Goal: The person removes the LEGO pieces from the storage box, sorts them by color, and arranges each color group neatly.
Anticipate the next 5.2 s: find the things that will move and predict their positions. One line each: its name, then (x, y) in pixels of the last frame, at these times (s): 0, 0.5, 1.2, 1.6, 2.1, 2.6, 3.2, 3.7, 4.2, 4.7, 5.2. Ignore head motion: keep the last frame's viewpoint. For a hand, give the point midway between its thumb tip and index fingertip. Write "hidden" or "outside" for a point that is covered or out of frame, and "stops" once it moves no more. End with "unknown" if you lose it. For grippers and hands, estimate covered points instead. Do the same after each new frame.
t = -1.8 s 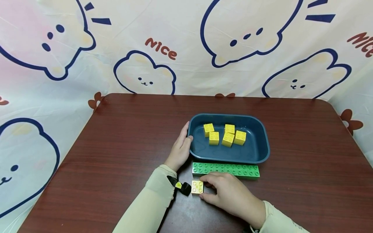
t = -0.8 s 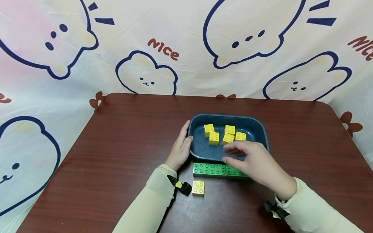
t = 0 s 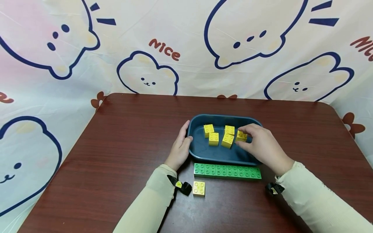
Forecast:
yellow square LEGO brick: (242, 137) (243, 135) (241, 137) (239, 137) (239, 139) (236, 148) (225, 166) (217, 178) (213, 184) (211, 188) (211, 188)
right hand: (234, 137) (237, 133) (239, 134) (237, 136) (239, 138) (238, 148) (226, 166) (216, 179) (211, 186) (208, 189) (208, 190)

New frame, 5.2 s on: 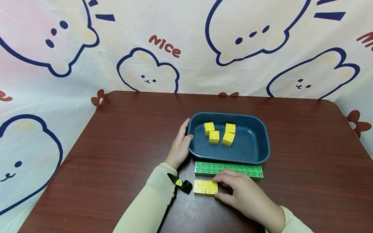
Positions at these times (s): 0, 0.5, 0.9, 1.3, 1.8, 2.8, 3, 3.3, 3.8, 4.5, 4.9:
right hand: (209, 189) (208, 189) (209, 190) (209, 190) (211, 187) (221, 172) (224, 169) (227, 164) (227, 158) (225, 150) (227, 142)

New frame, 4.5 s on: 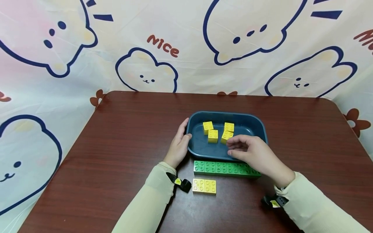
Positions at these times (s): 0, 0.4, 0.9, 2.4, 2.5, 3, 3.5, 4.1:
yellow square LEGO brick: (227, 137) (227, 137) (227, 137) (226, 137) (226, 137) (229, 138) (232, 146) (233, 170)
right hand: (224, 149) (226, 141) (228, 134) (225, 136) (226, 136) (228, 137) (232, 146) (232, 171)

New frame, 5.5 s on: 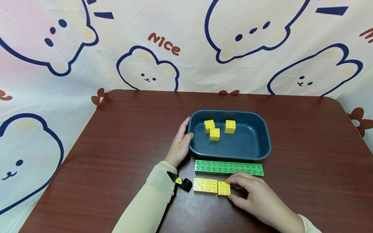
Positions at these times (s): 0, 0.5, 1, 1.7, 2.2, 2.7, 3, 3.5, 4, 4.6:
right hand: (222, 190) (222, 188) (222, 189) (225, 188) (225, 187) (228, 184) (231, 181) (237, 145) (236, 133) (234, 128)

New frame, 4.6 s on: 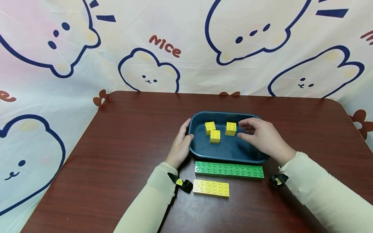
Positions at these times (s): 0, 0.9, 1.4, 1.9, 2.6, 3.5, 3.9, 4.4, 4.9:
yellow square LEGO brick: (231, 129) (231, 129) (230, 130) (229, 132) (229, 132) (231, 136) (234, 141) (238, 156) (239, 167)
right hand: (234, 130) (231, 127) (230, 129) (229, 132) (228, 130) (231, 135) (235, 142) (240, 157) (239, 169)

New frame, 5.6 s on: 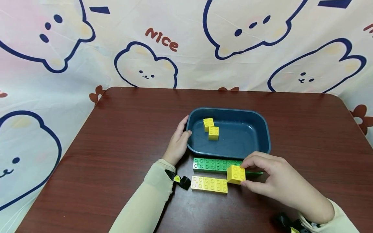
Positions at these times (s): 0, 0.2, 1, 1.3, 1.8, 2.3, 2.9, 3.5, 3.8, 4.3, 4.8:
yellow square LEGO brick: (236, 175) (236, 176) (236, 185) (235, 187) stops
right hand: (236, 178) (237, 180) (236, 189) (234, 190) (233, 191) (232, 192) (231, 190) (230, 189) (230, 188) (229, 186) (228, 180)

